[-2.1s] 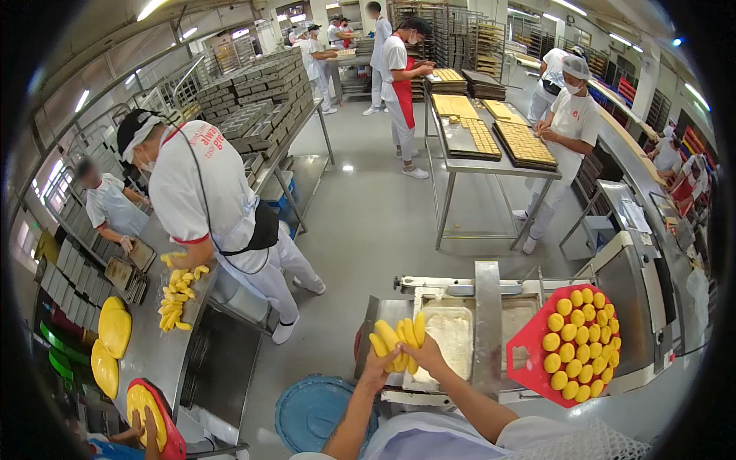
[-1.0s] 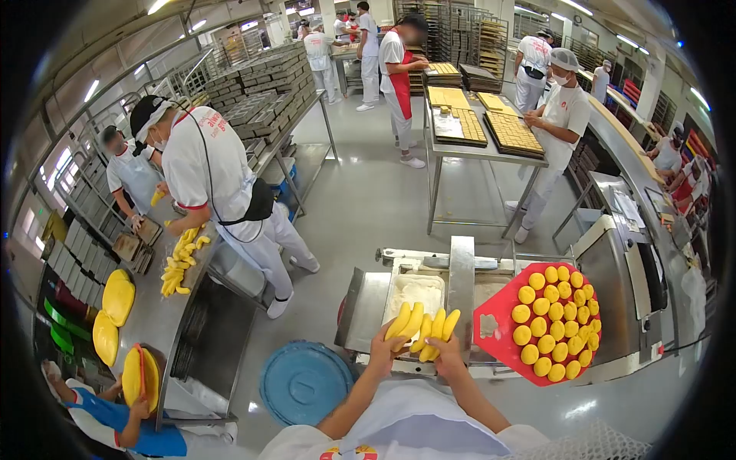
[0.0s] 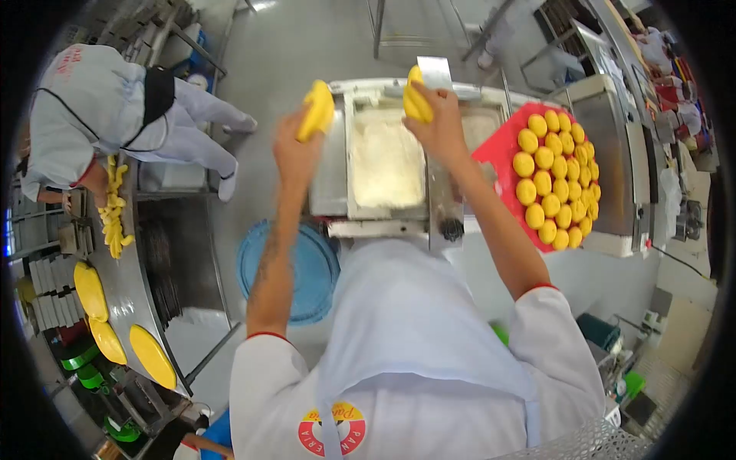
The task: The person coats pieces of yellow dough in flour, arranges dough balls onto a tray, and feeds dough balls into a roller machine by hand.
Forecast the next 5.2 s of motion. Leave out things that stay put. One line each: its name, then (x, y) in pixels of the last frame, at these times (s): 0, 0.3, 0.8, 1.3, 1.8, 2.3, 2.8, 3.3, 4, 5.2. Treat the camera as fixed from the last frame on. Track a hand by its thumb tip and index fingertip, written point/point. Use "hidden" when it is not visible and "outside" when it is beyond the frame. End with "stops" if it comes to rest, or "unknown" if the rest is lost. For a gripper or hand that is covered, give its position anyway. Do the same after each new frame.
bunch of yellow dough rolls: (316, 110) (376, 189) (377, 174) (343, 192) (380, 213) (394, 145) (313, 229) (86, 291) hidden hidden
bunch of yellow dough rolls: (417, 98) (392, 190) (396, 177) (410, 173) (447, 200) (508, 193) (435, 184) (79, 272) hidden hidden
left hand: (318, 132)/(309, 108) (371, 186)/(369, 177) (371, 186)/(371, 176) (345, 204)/(338, 202) (390, 211)/(381, 207) (402, 151)/(399, 142) (311, 251)/(303, 237) (106, 338)/(107, 327) (357, 197)/(359, 189) (599, 154)/(596, 145)
right hand: (408, 122)/(420, 80) (394, 187)/(386, 173) (402, 185)/(391, 170) (408, 178)/(402, 167) (445, 197)/(437, 176) (503, 192)/(499, 168) (437, 179)/(431, 157) (85, 245)/(90, 231) (470, 220)/(461, 200) (588, 154)/(593, 145)

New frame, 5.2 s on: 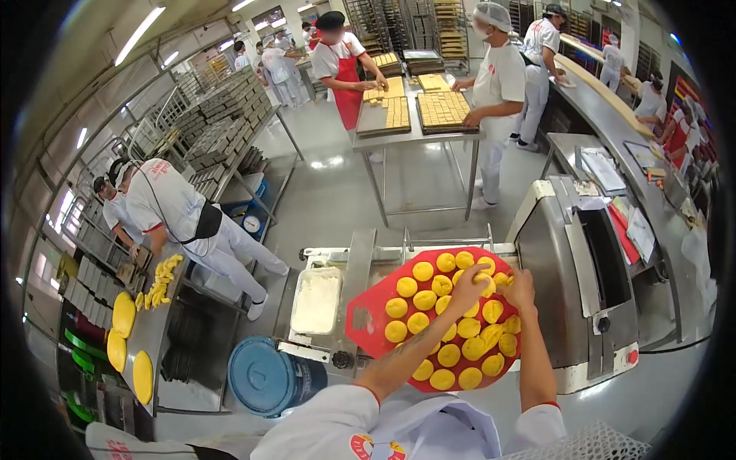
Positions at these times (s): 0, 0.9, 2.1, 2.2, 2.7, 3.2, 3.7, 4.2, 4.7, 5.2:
yellow dough ball: (503, 279) (617, 256) hidden hidden hidden hidden hidden hidden hidden hidden
yellow dough ball: (484, 283) (543, 301) hidden hidden hidden hidden hidden hidden hidden hidden
yellow dough ball: hidden (525, 266) (525, 266) (501, 266) (564, 264) (634, 259) hidden hidden hidden hidden
yellow dough ball: hidden hidden hidden hidden (466, 284) (545, 272) (596, 301) hidden hidden hidden
yellow dough ball: hidden hidden hidden hidden (519, 324) (519, 324) (519, 324) (519, 324) (509, 326) (557, 328)
left hand: (487, 279)/(485, 271) (545, 290)/(544, 277) (491, 255)/(482, 235) (474, 267)/(468, 252) (468, 288)/(472, 266) (546, 270)/(543, 259) (590, 282)/(589, 269) (496, 314)/(492, 293) (500, 329)/(497, 305) (489, 327)/(500, 306)
right hand: (500, 283)/(511, 271) (593, 276)/(604, 251) (533, 263)/(540, 260) (491, 272)/(503, 261) (554, 263)/(553, 253) (598, 268)/(606, 248) (600, 305)/(611, 277) (564, 288)/(570, 277) (506, 332)/(513, 319) (553, 316)/(543, 309)

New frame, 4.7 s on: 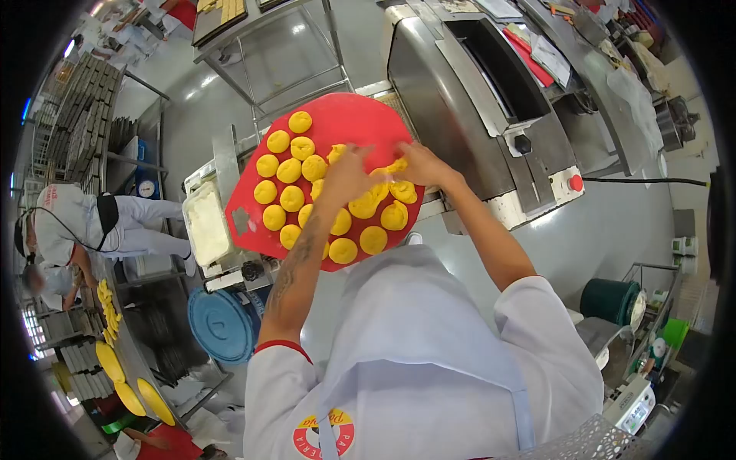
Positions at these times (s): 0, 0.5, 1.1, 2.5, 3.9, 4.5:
yellow dough ball: (397, 167) (445, 153) (476, 143) hidden hidden hidden
yellow dough ball: hidden (366, 172) (341, 168) (343, 169) (578, 116) (434, 145)
left hand: (381, 173)/(368, 146) (367, 174)/(372, 146) (353, 172)/(333, 161) (358, 171)/(348, 154) (321, 164)/(328, 166) (360, 190)/(353, 185)
right hand: (395, 174)/(398, 158) (433, 138)/(416, 132) (463, 118)/(459, 139) (392, 179)/(395, 119) (609, 109)/(581, 88) (436, 136)/(425, 124)

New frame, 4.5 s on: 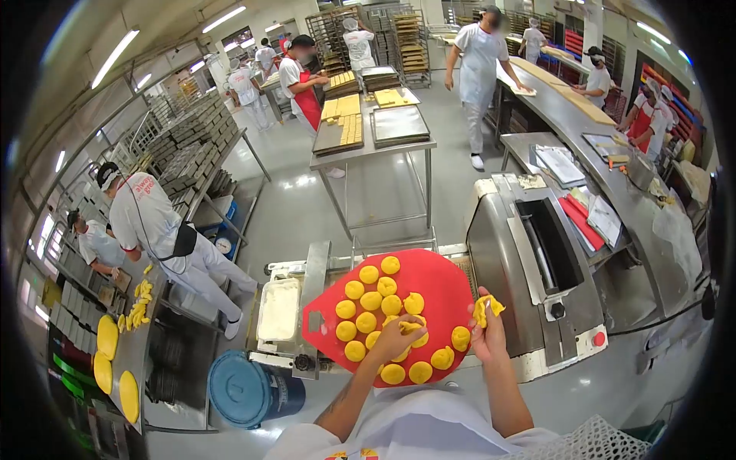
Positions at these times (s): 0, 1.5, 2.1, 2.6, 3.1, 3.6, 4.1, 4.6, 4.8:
yellow dough ball: (486, 308) (640, 228) (561, 273) hidden hidden hidden hidden hidden hidden
yellow dough ball: (411, 328) (418, 331) (500, 307) (487, 295) (507, 279) (636, 194) (551, 240) hidden hidden
yellow dough ball: hidden hidden hidden (467, 333) (431, 332) (401, 338) (510, 279) hidden hidden
left hand: (425, 331)/(421, 326) (420, 334)/(417, 330) (472, 295)/(474, 283) (479, 316)/(473, 293) (444, 303)/(443, 294) (391, 325)/(403, 322) (449, 290)/(463, 272) (431, 358)/(421, 340) (451, 364)/(446, 349)
right hand: (489, 302)/(483, 292) (653, 206)/(645, 200) (498, 318)/(502, 288) (501, 276)/(477, 283) (517, 268)/(503, 268) (640, 185)/(642, 175) (501, 289)/(507, 264) (479, 322)/(490, 305) (452, 342)/(461, 330)

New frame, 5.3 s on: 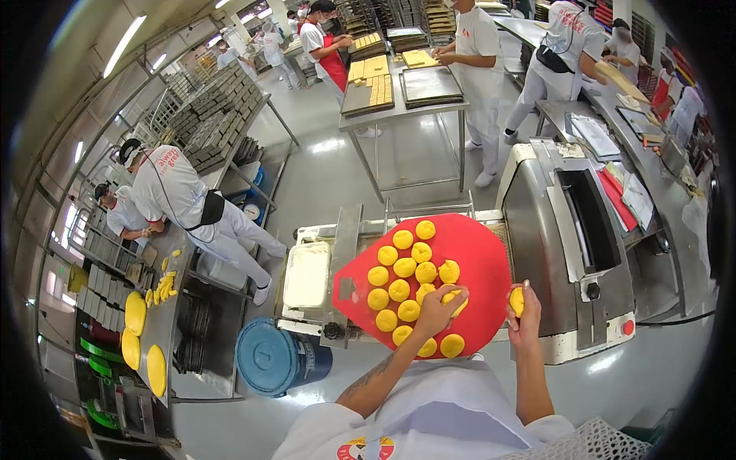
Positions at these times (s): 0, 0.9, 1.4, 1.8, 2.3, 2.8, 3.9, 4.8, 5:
yellow dough ball: (517, 301) (583, 272) (596, 213) hidden hidden hidden hidden hidden hidden
yellow dough ball: (454, 301) (438, 312) (490, 289) (595, 243) hidden hidden hidden hidden hidden
yellow dough ball: (452, 345) (452, 345) (452, 345) (456, 345) (398, 321) hidden (536, 279) hidden hidden
yellow dough ball: (449, 271) (449, 271) (449, 271) (449, 271) (449, 271) (555, 264) (602, 244) hidden hidden
yellow dough ball: hidden hidden hidden hidden hidden hidden (466, 240) (406, 237) (375, 260)
left hand: (466, 295)/(465, 288) (436, 297)/(449, 297) (490, 280)/(494, 261) (462, 350)/(470, 324) (409, 302)/(410, 301) (434, 259)/(429, 240) (532, 254)/(531, 236) (413, 240)/(403, 228) (379, 245)/(378, 242)
right hand: (530, 285)/(515, 290) (604, 265)/(586, 249) (520, 282)/(534, 253) (603, 242)/(615, 226) (452, 269)/(468, 255) (571, 255)/(561, 246) (544, 283)/(559, 251) (435, 230)/(451, 220) (417, 236)/(428, 225)

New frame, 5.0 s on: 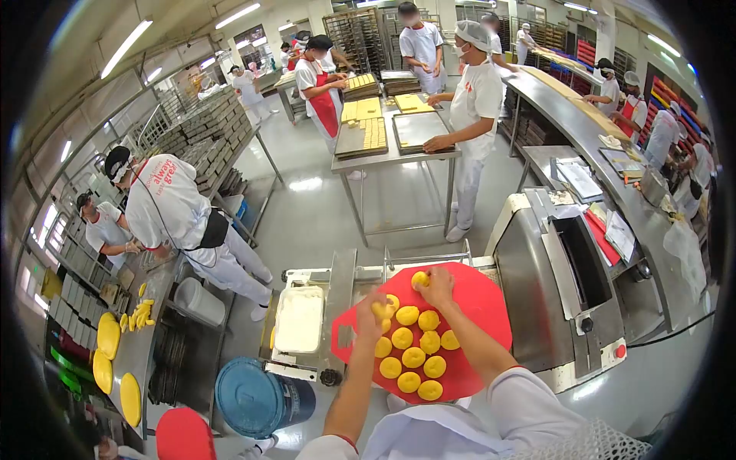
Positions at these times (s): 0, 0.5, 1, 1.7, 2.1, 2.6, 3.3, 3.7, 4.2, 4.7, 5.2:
yellow dough ball: (421, 279) (509, 323) (673, 255) hidden hidden hidden hidden hidden hidden hidden hidden
yellow dough ball: (382, 309) (410, 319) (417, 350) (627, 281) hidden hidden hidden hidden hidden hidden hidden
yellow dough ball: hidden hidden hidden (515, 350) (507, 341) (586, 316) (572, 250) hidden hidden hidden hidden
yellow dough ball: hidden hidden hidden hidden (422, 363) (414, 361) (456, 357) (643, 279) (596, 294) hidden hidden
yellow dough ball: hidden hidden (452, 339) (452, 339) (452, 339) (452, 339) (452, 339) (453, 340) (544, 321) hidden hidden
left hand: (385, 295)/(381, 291) (414, 322)/(414, 308) (406, 349)/(413, 338) (535, 346)/(532, 311) (515, 334)/(506, 311) (441, 376)/(434, 353) (455, 365)/(449, 346) (462, 350)/(462, 327) (532, 323)/(522, 302) (385, 368)/(378, 362) (414, 397)/(407, 383)
right hand: (418, 285)/(428, 273) (521, 314)/(509, 309) (679, 252)/(681, 235) (622, 279)/(628, 261) (535, 339)/(544, 312) (596, 309)/(583, 304) (554, 292)/(564, 274) (645, 274)/(650, 262) (539, 324)/(548, 301) (530, 298)/(534, 296) (419, 401)/(426, 385)

